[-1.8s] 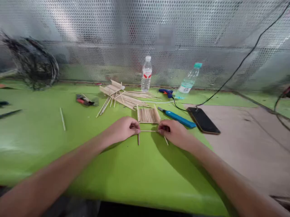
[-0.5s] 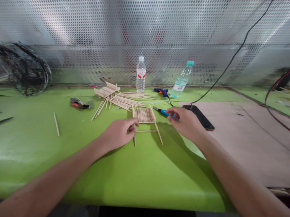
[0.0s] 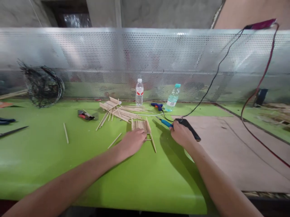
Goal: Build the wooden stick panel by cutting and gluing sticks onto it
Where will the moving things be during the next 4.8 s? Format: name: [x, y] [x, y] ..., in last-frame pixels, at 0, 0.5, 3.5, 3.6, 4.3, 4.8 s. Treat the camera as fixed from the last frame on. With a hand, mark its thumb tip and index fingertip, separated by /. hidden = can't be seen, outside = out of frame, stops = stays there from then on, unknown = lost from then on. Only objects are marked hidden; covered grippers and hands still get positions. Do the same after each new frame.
blue utility knife: [167, 124] [167, 156] hidden [149, 174] [145, 170] [143, 151]
short wooden stick: [148, 140] [142, 151] [146, 166] [145, 166] hidden hidden
left hand: [144, 139]/[148, 141] [131, 156]/[140, 151] [134, 168]/[141, 170] [133, 168]/[141, 169] [136, 157]/[143, 153] [133, 145]/[142, 143]
right hand: [167, 128]/[170, 125] [182, 171]/[175, 148] unknown

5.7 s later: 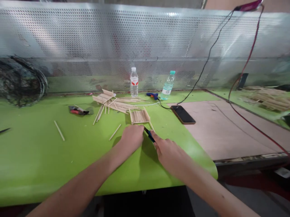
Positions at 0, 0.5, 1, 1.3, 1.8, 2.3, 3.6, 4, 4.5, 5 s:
blue utility knife: [150, 135] [152, 133] [148, 135] [148, 135] [151, 133] [147, 120] [146, 120] [148, 123] stops
short wooden stick: hidden hidden hidden hidden [143, 127] [131, 115] [129, 116] [133, 120] [137, 126] [137, 127]
left hand: [137, 132]/[141, 133] [134, 132]/[141, 129] [136, 135]/[142, 132] [137, 133]/[142, 131] [141, 127]/[144, 133] [134, 113]/[137, 120] [137, 117]/[135, 122] [141, 123]/[137, 128] [148, 129]/[138, 133] [148, 130]/[139, 132]
right hand: [157, 145]/[152, 132] [158, 137]/[152, 129] [161, 153]/[151, 135] [159, 150]/[151, 133] [159, 148]/[152, 131] [155, 131]/[143, 119] [143, 123]/[141, 117] [143, 126]/[140, 119] [144, 129]/[143, 126] [146, 128]/[143, 124]

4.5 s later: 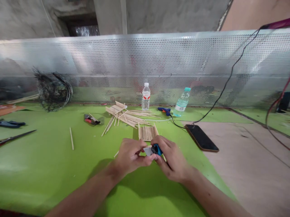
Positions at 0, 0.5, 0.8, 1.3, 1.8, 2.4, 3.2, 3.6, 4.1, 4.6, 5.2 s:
blue utility knife: [156, 149] [156, 149] [158, 145] [159, 142] [161, 141] [159, 142] [159, 142] [158, 142] [156, 144] [176, 128] [157, 140]
short wooden stick: [144, 149] [144, 149] [145, 147] [147, 144] [149, 140] hidden hidden hidden hidden [135, 129] hidden
left hand: [156, 155]/[144, 158] [156, 157]/[145, 156] [153, 154]/[152, 152] [150, 142]/[150, 151] [152, 139]/[151, 150] [151, 137]/[151, 142] [152, 139]/[150, 144] [151, 141]/[148, 146] [148, 140]/[147, 146] [136, 128]/[137, 137] [150, 135]/[150, 142]
right hand: [152, 154]/[151, 149] [154, 154]/[151, 147] [156, 150]/[153, 144] [156, 145]/[155, 142] [157, 143]/[157, 141] [154, 143]/[155, 142] [155, 143]/[155, 142] [154, 143]/[155, 143] [152, 143]/[154, 143] [170, 127]/[169, 130] [151, 140]/[155, 142]

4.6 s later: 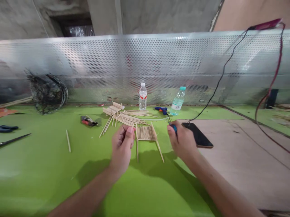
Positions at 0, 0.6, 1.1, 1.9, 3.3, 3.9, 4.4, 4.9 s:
blue utility knife: [173, 127] [155, 139] [154, 139] [154, 139] [153, 140] stops
left hand: [134, 128]/[135, 136] [148, 134]/[148, 141] [147, 135]/[147, 142] [148, 135]/[147, 141] [151, 140]/[150, 143] [151, 139]/[147, 147] stops
right hand: [167, 126]/[166, 129] [149, 138]/[153, 140] [150, 139]/[154, 140] [150, 139]/[154, 140] [150, 141]/[153, 141] [147, 139]/[152, 141] [149, 138]/[153, 140] [149, 138]/[153, 140]

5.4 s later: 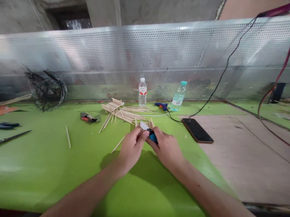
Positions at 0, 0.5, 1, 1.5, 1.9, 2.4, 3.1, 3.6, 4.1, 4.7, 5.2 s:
blue utility knife: [151, 134] [150, 137] [150, 137] [150, 134] [161, 129] [154, 137] [153, 138] [153, 139] stops
short wooden stick: hidden hidden hidden hidden [146, 129] [141, 133] hidden hidden hidden hidden hidden
right hand: [146, 134]/[152, 136] [146, 139]/[150, 138] [144, 138]/[151, 139] [145, 134]/[151, 137] [154, 127]/[159, 132] [148, 137]/[151, 140] [149, 138]/[153, 140] [148, 140]/[152, 142] [147, 140]/[151, 141] [146, 136]/[152, 137] [145, 138]/[150, 138]

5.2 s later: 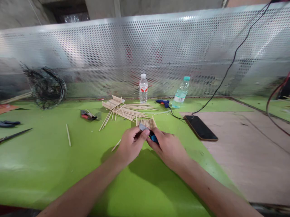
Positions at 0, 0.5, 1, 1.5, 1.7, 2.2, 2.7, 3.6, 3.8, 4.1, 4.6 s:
left hand: [149, 131]/[150, 136] [150, 131]/[145, 140] [150, 130]/[148, 136] [150, 132]/[147, 137] [151, 130]/[147, 138] [151, 129]/[151, 130] [150, 130]/[147, 136] [150, 131]/[149, 136] [150, 131]/[148, 138] [150, 134]/[145, 141] [152, 133]/[145, 141]
right hand: [147, 136]/[151, 136] [147, 135]/[152, 136] [147, 137]/[151, 136] [148, 138]/[152, 136] [148, 136]/[152, 135] [148, 136]/[152, 135] [148, 137]/[152, 138] [147, 137]/[153, 139] [147, 137]/[154, 140] [147, 139]/[154, 142] [148, 138]/[153, 139]

